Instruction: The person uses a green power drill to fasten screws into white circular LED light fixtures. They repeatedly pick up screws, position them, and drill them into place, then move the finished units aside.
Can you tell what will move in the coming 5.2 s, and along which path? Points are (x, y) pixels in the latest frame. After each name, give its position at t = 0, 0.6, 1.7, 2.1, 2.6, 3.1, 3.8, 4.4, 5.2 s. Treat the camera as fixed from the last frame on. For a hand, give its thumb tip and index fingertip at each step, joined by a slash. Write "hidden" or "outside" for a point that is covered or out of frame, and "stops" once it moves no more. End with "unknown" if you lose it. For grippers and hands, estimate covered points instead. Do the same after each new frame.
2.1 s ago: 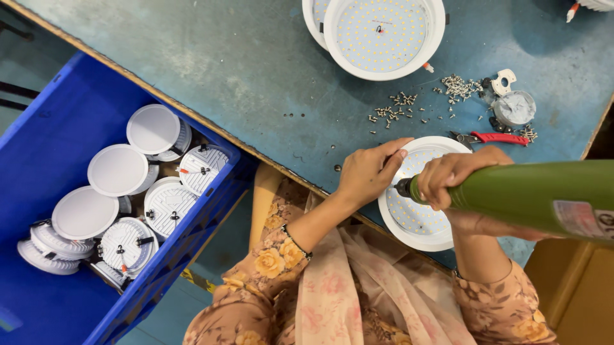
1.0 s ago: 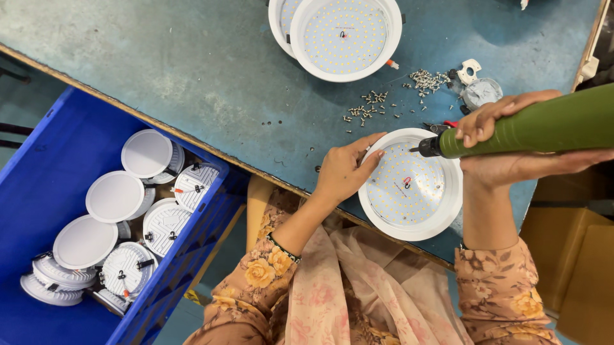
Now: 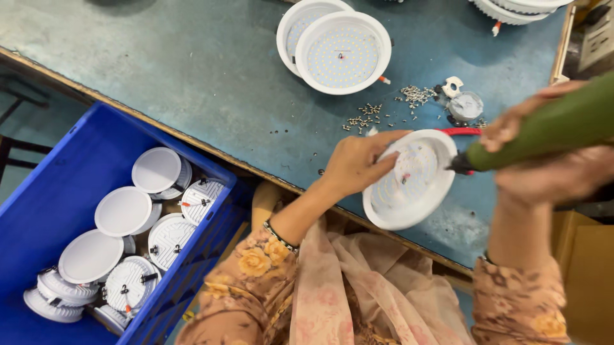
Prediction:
green power drill: (547, 129) (596, 197) (545, 167) (536, 178) (530, 181) (525, 186) (530, 185) (590, 186) (606, 188)
left hand: (396, 160)/(407, 133) (368, 217)/(381, 215) (402, 182)/(422, 178) (399, 194)/(424, 185) (401, 194)/(423, 185) (400, 194)/(421, 184) (403, 193)/(420, 185) (411, 197)/(417, 187) (407, 222)/(413, 197)
right hand: outside/(528, 132) outside/(599, 185) (596, 209)/(503, 161) (602, 219)/(507, 176) (587, 224)/(514, 167) (586, 232)/(507, 170) (597, 232)/(514, 170) outside/(533, 184) outside/(536, 180)

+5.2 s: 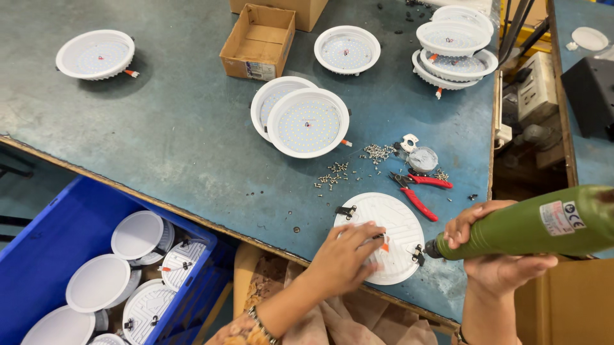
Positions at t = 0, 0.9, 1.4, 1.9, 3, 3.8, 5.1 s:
green power drill: (537, 226) (561, 226) (578, 237) (589, 253) (571, 234) (557, 221) (525, 112)
white round LED light fixture: (379, 238) (401, 230) (406, 90) (400, 78) (395, 81) (343, 34) (353, 17)
white round LED light fixture: (308, 123) (308, 123) (308, 123) (308, 123) (308, 123) (308, 123) (302, 140)
white round LED light fixture: (346, 50) (346, 50) (346, 50) (346, 50) (346, 50) (340, 55) (350, 34)
left hand: (378, 273)/(379, 246) (354, 228)/(377, 214) (371, 86)/(360, 83) (392, 79)/(358, 62) (395, 107)/(397, 105) (345, 61)/(347, 55) (281, 115)/(274, 109)
right hand: (558, 267)/(483, 223) (576, 260)/(531, 218) (573, 273)/(525, 228) (580, 278)/(538, 236) (505, 246)/(521, 216) (498, 243)/(512, 206) (464, 213)/(463, 195)

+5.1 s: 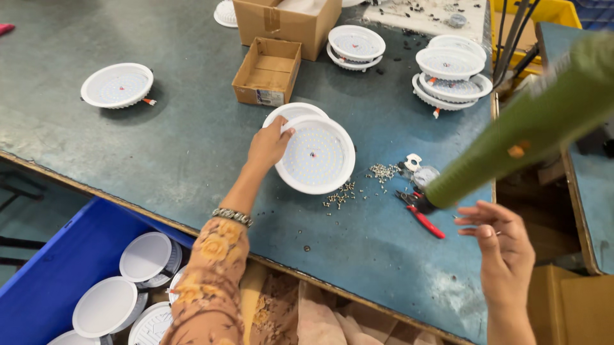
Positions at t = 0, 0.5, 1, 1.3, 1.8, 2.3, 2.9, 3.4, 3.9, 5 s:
white round LED light fixture: (314, 154) (360, 231) (372, 242) (380, 266) (381, 268) (380, 267) (380, 267) (380, 266) (379, 265) (387, 257)
left hand: (293, 131)/(286, 125) (339, 196)/(336, 191) (353, 203)/(353, 199) (368, 231)/(371, 212) (373, 301)/(402, 270) (360, 296)/(398, 277) (358, 296)/(397, 277) (379, 295)/(399, 260) (378, 297)/(397, 262) (366, 245)/(368, 228)
right hand: (476, 226)/(474, 207) (407, 246)/(405, 227) (410, 252)/(411, 234) (427, 278)/(425, 263) (422, 279)/(426, 261) (420, 279)/(426, 260) (419, 280)/(424, 261) (419, 280)/(425, 261) (419, 280)/(425, 260) (456, 225)/(484, 190)

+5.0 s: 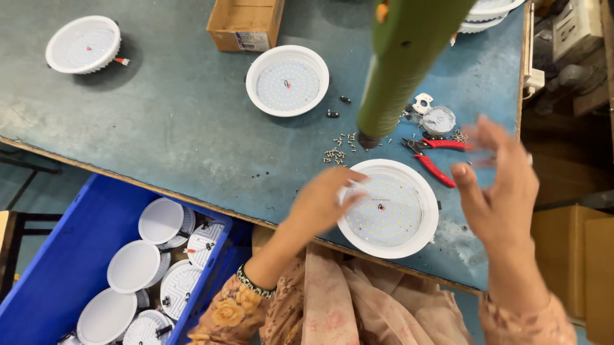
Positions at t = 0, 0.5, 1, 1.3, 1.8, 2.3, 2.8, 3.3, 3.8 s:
green power drill: (408, 48) (550, 69) (543, 159) (540, 163) (531, 153) (488, 136) (475, 124) (464, 117) (544, 139)
small silver screw: hidden hidden (403, 201) (406, 202) (408, 187) (398, 184) hidden hidden hidden
left hand: (359, 198)/(360, 180) (337, 162)/(333, 159) (396, 202)/(396, 184) (400, 204)/(396, 178) (403, 189)/(406, 156) (397, 184)/(403, 153) (389, 212)/(384, 194) (387, 207)/(382, 190) (331, 158)/(325, 154)
right hand: (449, 169)/(482, 128) (578, 107)/(536, 63) (589, 213)/(484, 162) (592, 223)/(482, 167) (543, 195)/(469, 157) (493, 162)/(444, 145) (476, 149)/(434, 141) (471, 146)/(430, 134) (588, 187)/(496, 162)

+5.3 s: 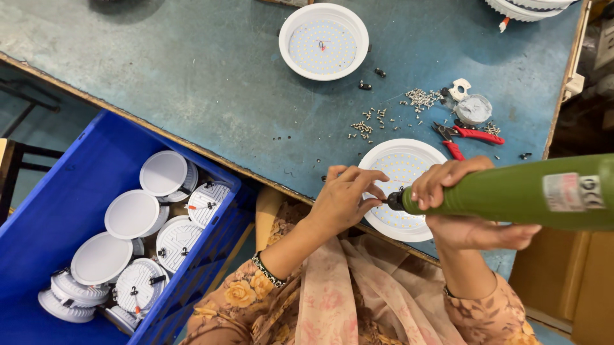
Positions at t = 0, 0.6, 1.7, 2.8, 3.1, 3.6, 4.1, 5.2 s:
green power drill: (513, 194) (491, 193) (466, 194) (502, 242) (498, 238) (496, 223) (484, 198) (529, 214)
white round LED light fixture: (405, 190) (405, 190) (408, 180) (409, 174) (408, 172) (407, 173) (397, 160) (397, 170)
left hand: (381, 202)/(383, 178) (372, 210)/(381, 185) (364, 208)/(374, 203) (374, 209)/(373, 207) (373, 208)/(374, 205) (373, 209)/(373, 205) (375, 205)/(374, 202) (367, 210)/(376, 203)
right hand: (549, 240)/(453, 189) (508, 235)/(429, 187) (481, 233)/(412, 186) (524, 288)/(453, 213) (521, 284)/(453, 211) (519, 264)/(444, 203) (498, 242)/(434, 182) (582, 264)/(478, 205)

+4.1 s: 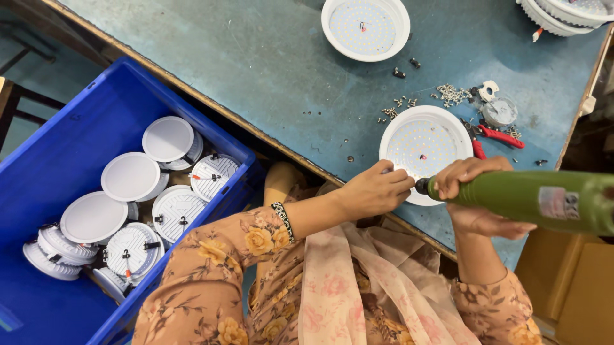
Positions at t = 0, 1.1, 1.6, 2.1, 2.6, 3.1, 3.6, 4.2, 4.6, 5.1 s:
green power drill: (523, 198) (558, 219) (544, 241) (530, 238) (562, 227) (598, 252) (596, 260) (608, 264) (599, 264) (595, 253)
white round LED light fixture: (426, 155) (428, 164) (436, 183) (432, 180) (437, 176) (438, 184) stops
small silver screw: hidden hidden (401, 210) hidden hidden hidden hidden (457, 214) (458, 215) (461, 211)
left hand: (399, 197)/(398, 194) (391, 200)/(401, 195) (386, 206)/(396, 198) (384, 205)/(390, 198) (406, 206)/(406, 199) (399, 210)/(402, 213) (409, 218)/(413, 217) (448, 212)/(459, 201) (449, 210)/(462, 193) (454, 208)/(481, 192)
right hand: (534, 242)/(470, 179) (607, 270)/(507, 206) outside/(519, 225) (586, 286)/(492, 220) outside/(523, 221) outside/(561, 238) outside/(554, 244) outside/(575, 248) outside/(577, 249) outside/(548, 236)

